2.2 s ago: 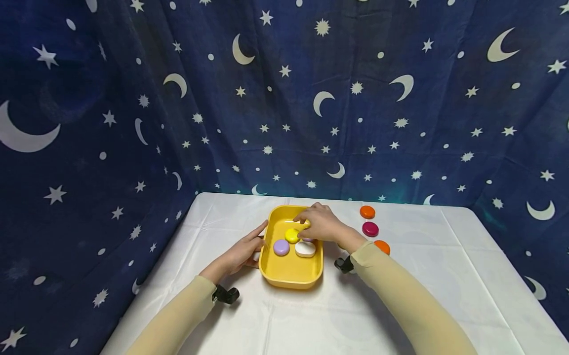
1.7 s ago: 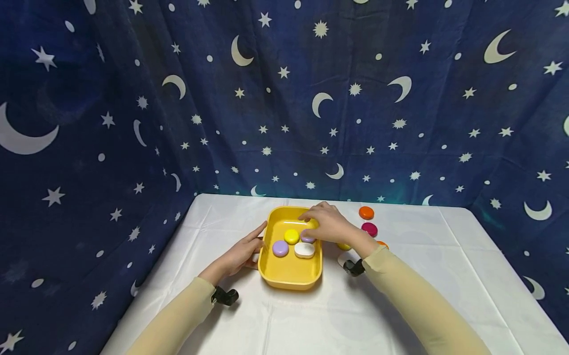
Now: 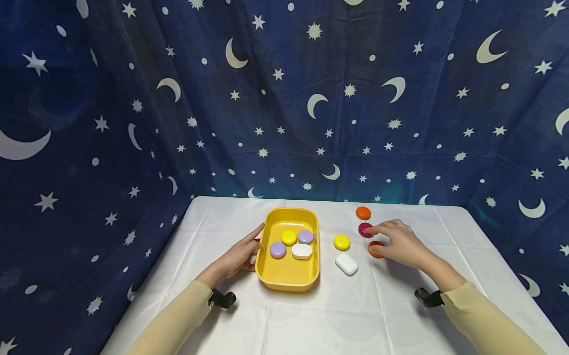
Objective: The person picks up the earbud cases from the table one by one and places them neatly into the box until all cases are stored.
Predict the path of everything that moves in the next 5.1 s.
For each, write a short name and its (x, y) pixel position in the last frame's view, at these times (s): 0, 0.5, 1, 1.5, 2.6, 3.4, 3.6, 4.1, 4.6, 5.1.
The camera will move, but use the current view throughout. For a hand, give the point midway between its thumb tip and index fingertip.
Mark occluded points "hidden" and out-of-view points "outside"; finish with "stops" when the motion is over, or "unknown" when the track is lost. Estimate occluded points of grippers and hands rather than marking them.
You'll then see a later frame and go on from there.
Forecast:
round orange earbud case: (376, 249) (376, 249) (376, 249) (377, 249) (373, 244) (330, 236) (319, 238) (296, 250) (287, 258) (288, 264)
right hand: (372, 242) (381, 247) (380, 251) (378, 253) (375, 245) (332, 239) (320, 241) (296, 253) (287, 260) (294, 252)

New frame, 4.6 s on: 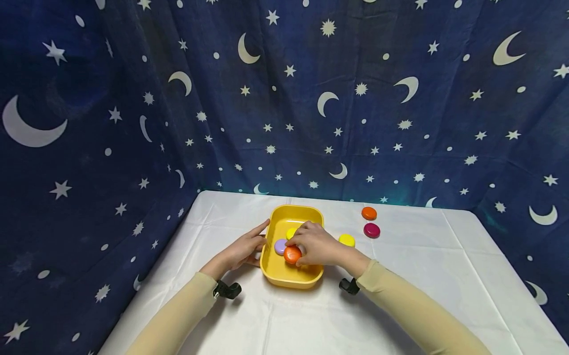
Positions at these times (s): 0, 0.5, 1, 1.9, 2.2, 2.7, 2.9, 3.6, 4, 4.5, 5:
right hand: (292, 257) (299, 250) (311, 246) (345, 233) (360, 230) (375, 232) stops

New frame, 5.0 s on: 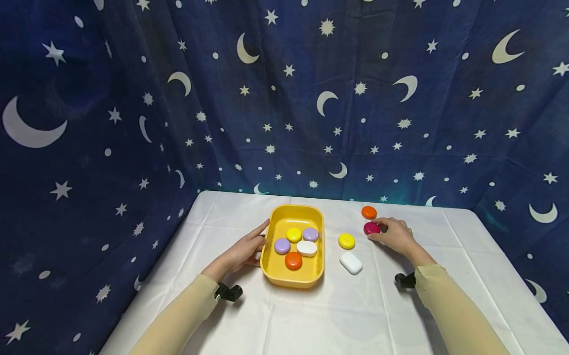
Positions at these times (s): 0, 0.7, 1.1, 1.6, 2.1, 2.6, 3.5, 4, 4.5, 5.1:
round magenta earbud case: (372, 229) (371, 227) (357, 222) (323, 231) (292, 247) (281, 252) (278, 263) stops
right hand: (374, 231) (374, 228) (360, 224) (323, 234) (293, 252) (281, 256) (297, 240) (326, 230) (344, 233) (353, 237)

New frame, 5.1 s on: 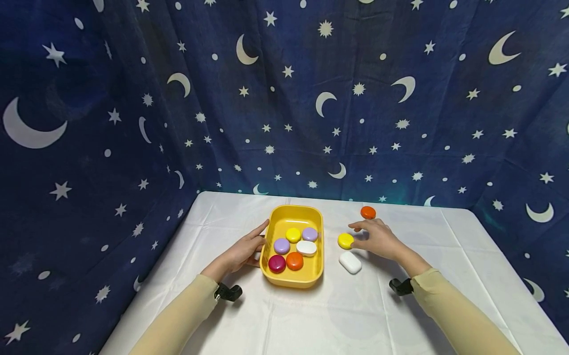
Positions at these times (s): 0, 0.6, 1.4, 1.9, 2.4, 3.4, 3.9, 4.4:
round yellow earbud case: (346, 241) (346, 241) (346, 240) (345, 239) (338, 228) (311, 251) (303, 272) (303, 272)
right hand: (352, 237) (351, 240) (347, 242) (347, 240) (340, 229) (312, 253) (315, 251) (318, 247)

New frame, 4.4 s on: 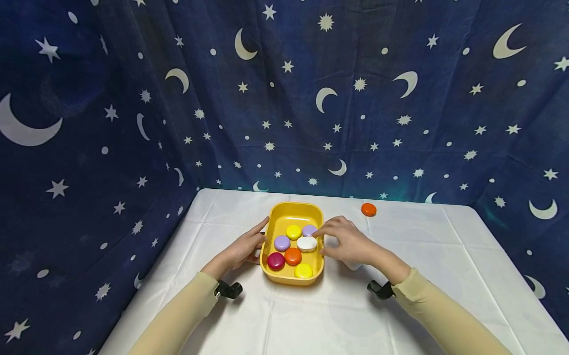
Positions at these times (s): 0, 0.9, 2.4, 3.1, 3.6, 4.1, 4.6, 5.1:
white oblong earbud case: (352, 264) (352, 264) (351, 259) (350, 258) (350, 256) (340, 228) (311, 222) (291, 227)
right hand: (318, 245) (345, 241) (353, 261) (353, 262) (351, 258) (343, 230) (312, 224) (292, 228)

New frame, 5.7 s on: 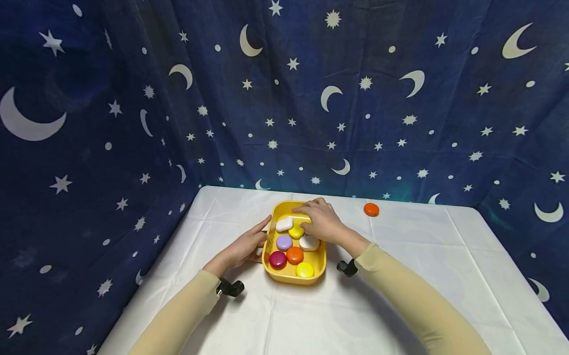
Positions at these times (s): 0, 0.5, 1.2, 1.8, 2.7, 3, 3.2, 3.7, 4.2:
right hand: (298, 219) (308, 217) (346, 215) (361, 215) (380, 207) (377, 207) stops

